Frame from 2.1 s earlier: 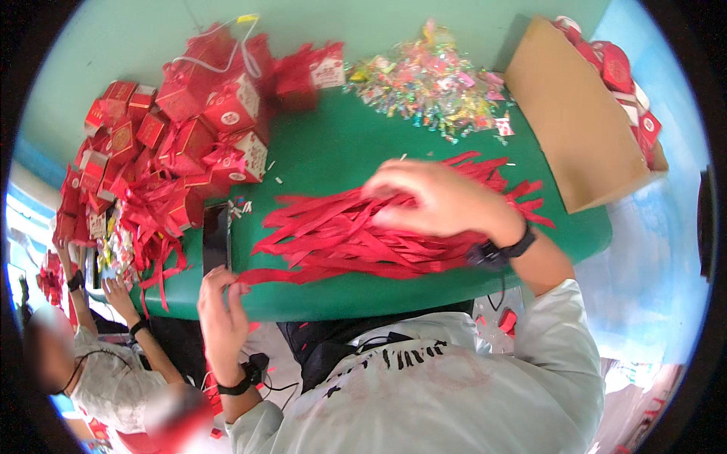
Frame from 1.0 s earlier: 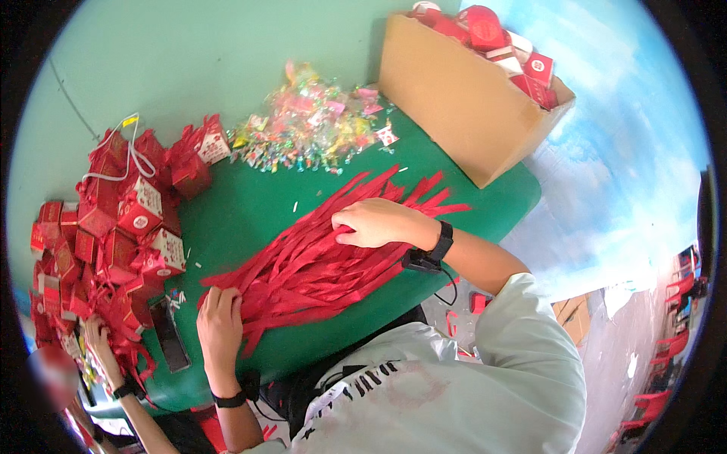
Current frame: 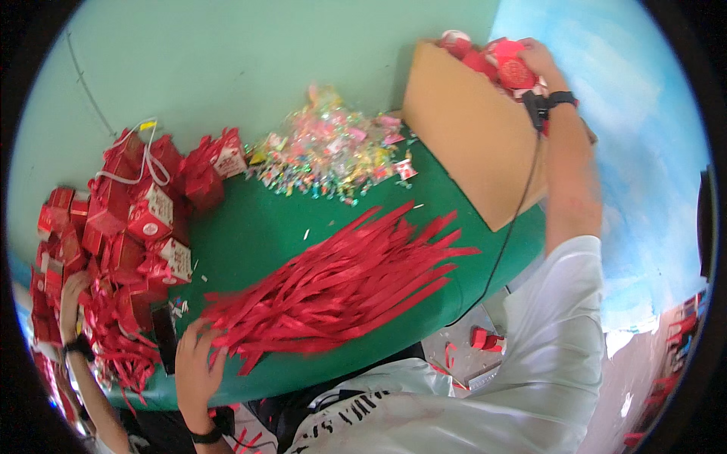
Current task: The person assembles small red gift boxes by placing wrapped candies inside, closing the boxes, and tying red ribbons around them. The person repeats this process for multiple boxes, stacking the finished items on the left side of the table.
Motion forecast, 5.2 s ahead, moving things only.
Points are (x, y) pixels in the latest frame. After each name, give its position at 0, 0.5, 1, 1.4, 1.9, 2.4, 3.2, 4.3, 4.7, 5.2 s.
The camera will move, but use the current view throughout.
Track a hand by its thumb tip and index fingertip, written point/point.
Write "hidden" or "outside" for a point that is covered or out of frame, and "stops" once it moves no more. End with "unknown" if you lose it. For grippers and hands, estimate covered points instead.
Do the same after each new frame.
red gift box with white interior: (513, 66) (317, 106) (259, 224) (253, 221) (244, 218) (245, 229) (239, 234) (240, 239) (243, 242) (247, 244)
left hand: (220, 354)/(213, 336) (215, 280)/(211, 262) (252, 240)/(251, 225) (255, 245)/(239, 230) (245, 240)/(237, 235) (247, 245)/(240, 237) (250, 251)/(222, 207) (253, 258)/(227, 220) (257, 258)/(234, 220) (261, 264)/(235, 222)
right hand: (510, 47)/(509, 42) (345, 106)/(338, 98) (276, 246)/(272, 239) (272, 232)/(272, 225) (275, 223)/(269, 207) (269, 235)/(262, 203) (267, 247)/(260, 222) (268, 250)/(256, 225) (264, 248)/(259, 222) (267, 245)/(255, 219)

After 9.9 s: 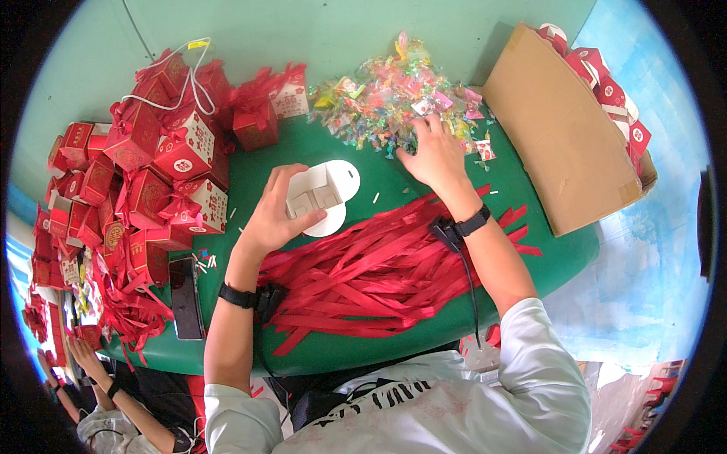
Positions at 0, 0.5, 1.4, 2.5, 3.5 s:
handful of wrapped candies: hidden hidden (440, 126) (458, 107) (325, 204)
right hand: (402, 150)/(416, 119) (421, 151)/(423, 117) (425, 140)/(429, 120) (468, 99)/(460, 91) (363, 162)/(366, 154)

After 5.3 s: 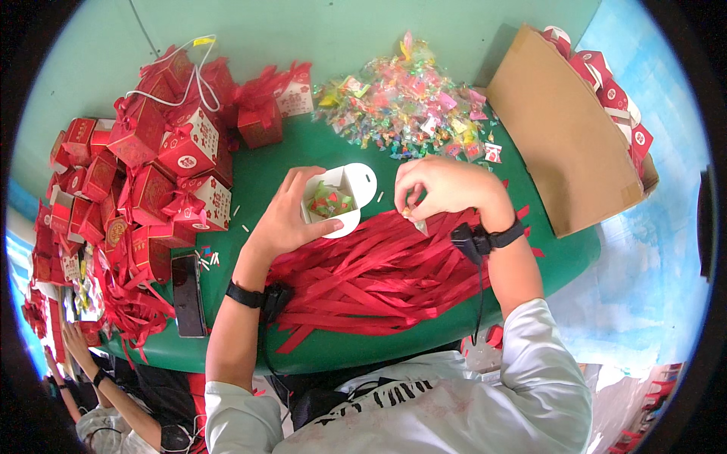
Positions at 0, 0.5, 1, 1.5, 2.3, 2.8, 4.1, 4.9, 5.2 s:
candy in clear wrapper: (416, 219) (332, 191) hidden hidden hidden hidden hidden hidden hidden
handful of small wrapped candies: hidden hidden hidden (430, 155) (425, 150) (424, 147) (329, 196) stops
small yellow wrapped candy: hidden hidden hidden hidden hidden hidden (372, 237) (370, 235) (349, 190)
right hand: (414, 216)/(406, 210) (354, 180)/(347, 162) (433, 138)/(445, 133) (431, 167)/(435, 149) (420, 160)/(417, 144) (419, 156)/(418, 141) (363, 186)/(350, 169) (380, 236)/(382, 230) (362, 197)/(358, 188)

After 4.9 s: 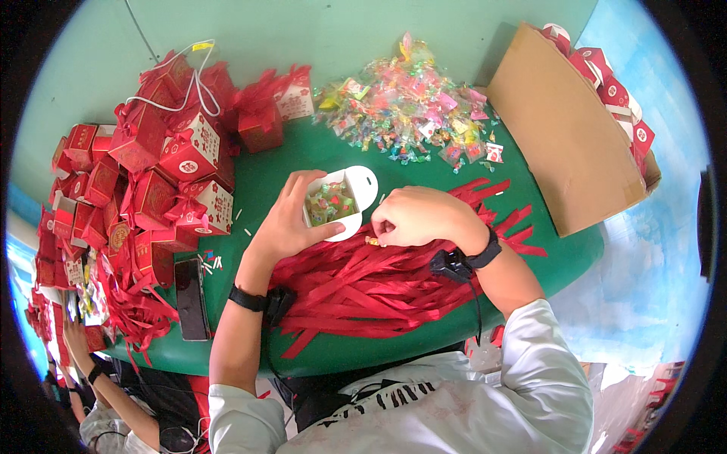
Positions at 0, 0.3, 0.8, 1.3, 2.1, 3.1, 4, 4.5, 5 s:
red ribbon: hidden hidden hidden hidden hidden (371, 248) (369, 161) (364, 158) (376, 145)
small yellow wrapped candy: (373, 241) (351, 197) hidden hidden hidden hidden hidden hidden hidden
left hand: (339, 228)/(322, 174) (340, 227)/(323, 174) (337, 255)/(322, 167) (326, 214)/(300, 153) (286, 180)/(281, 164) (323, 210)/(322, 203) (336, 219)/(331, 207) stops
right hand: (383, 241)/(385, 236) (364, 204)/(360, 195) (368, 183)/(376, 180) (363, 187)/(376, 185) (355, 200)/(343, 191) (377, 260)/(374, 252) (376, 160)/(364, 158) (391, 153)/(368, 134) (398, 155)/(391, 141)

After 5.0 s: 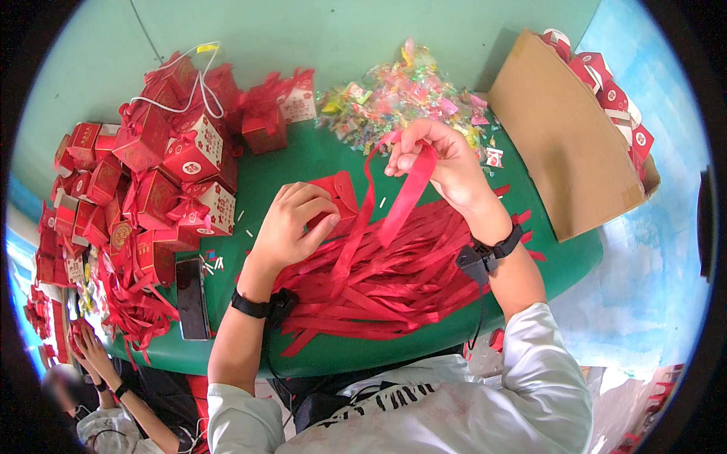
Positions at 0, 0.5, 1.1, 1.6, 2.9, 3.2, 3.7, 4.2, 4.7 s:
red ribbon: (377, 150) (390, 148) (389, 152) (382, 168) (368, 179) (366, 181) (364, 183) (364, 184) (369, 188)
left hand: (333, 219)/(330, 212) (334, 220)/(331, 213) (334, 220)/(331, 213) (335, 221)/(331, 213) (335, 215)/(335, 200) (336, 214)/(337, 202) (336, 216)/(338, 201) (335, 215)/(337, 202) (325, 208)/(334, 188)
right hand: (399, 159)/(392, 146) (428, 142)/(413, 143) (422, 139)/(411, 143) (413, 115)/(388, 143) (381, 173)/(391, 191) (379, 177)/(391, 193) (376, 178)/(390, 193) (377, 177)/(388, 195) (374, 168)/(375, 185)

